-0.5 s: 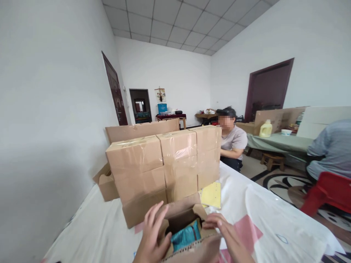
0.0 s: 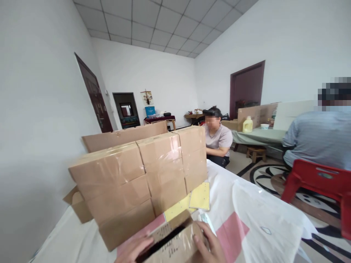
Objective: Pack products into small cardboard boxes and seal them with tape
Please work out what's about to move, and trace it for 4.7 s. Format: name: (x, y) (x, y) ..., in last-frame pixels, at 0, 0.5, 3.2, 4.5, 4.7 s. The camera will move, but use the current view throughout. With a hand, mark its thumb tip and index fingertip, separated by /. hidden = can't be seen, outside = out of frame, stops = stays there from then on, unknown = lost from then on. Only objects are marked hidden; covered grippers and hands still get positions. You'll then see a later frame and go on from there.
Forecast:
small cardboard box with printed flaps: (174, 243) hidden (158, 251) stops
right hand: (197, 236)/(192, 225) (220, 220)/(217, 218) (207, 216)/(203, 210) (205, 216)/(202, 216) (205, 216)/(200, 216)

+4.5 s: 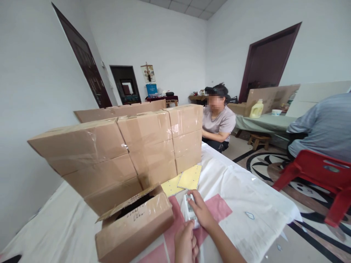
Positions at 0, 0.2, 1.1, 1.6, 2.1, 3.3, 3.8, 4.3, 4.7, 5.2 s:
left hand: (197, 216)/(188, 231) (198, 216)/(191, 232) (198, 220)/(195, 231) stops
right hand: (189, 197)/(187, 196) (189, 197)/(185, 196) (189, 195)/(182, 197) (189, 196)/(182, 195) (190, 198)/(182, 195) (189, 199)/(183, 195) (190, 200)/(185, 195) (165, 240)/(162, 223) (140, 254)/(143, 261) (138, 208)/(144, 212)

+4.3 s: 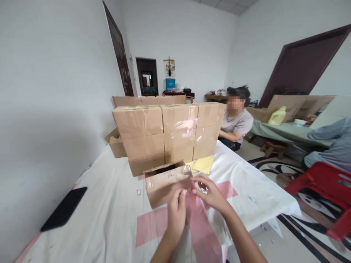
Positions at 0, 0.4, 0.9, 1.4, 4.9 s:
small cardboard box with printed flaps: (168, 183) (168, 183) (169, 180) (171, 181) (231, 156)
left hand: (185, 192)/(189, 195) (174, 192)/(178, 191) (163, 181)/(162, 172) (166, 186)/(163, 174) unknown
right hand: (193, 190)/(190, 181) (182, 188)/(183, 194) (176, 167)/(179, 172) (177, 168)/(179, 170) unknown

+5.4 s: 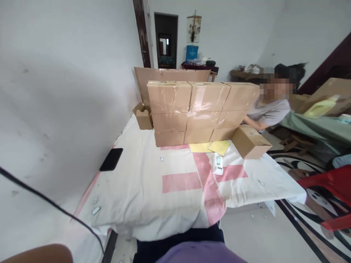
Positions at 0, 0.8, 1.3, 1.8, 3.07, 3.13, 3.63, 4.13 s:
small plain cardboard box: (144, 116) (144, 116) (145, 114) (142, 116) (191, 155) (189, 156) hidden hidden
green and white drink carton: hidden (153, 115) (155, 120) (154, 124) (197, 173) (196, 174) (242, 154) (176, 160)

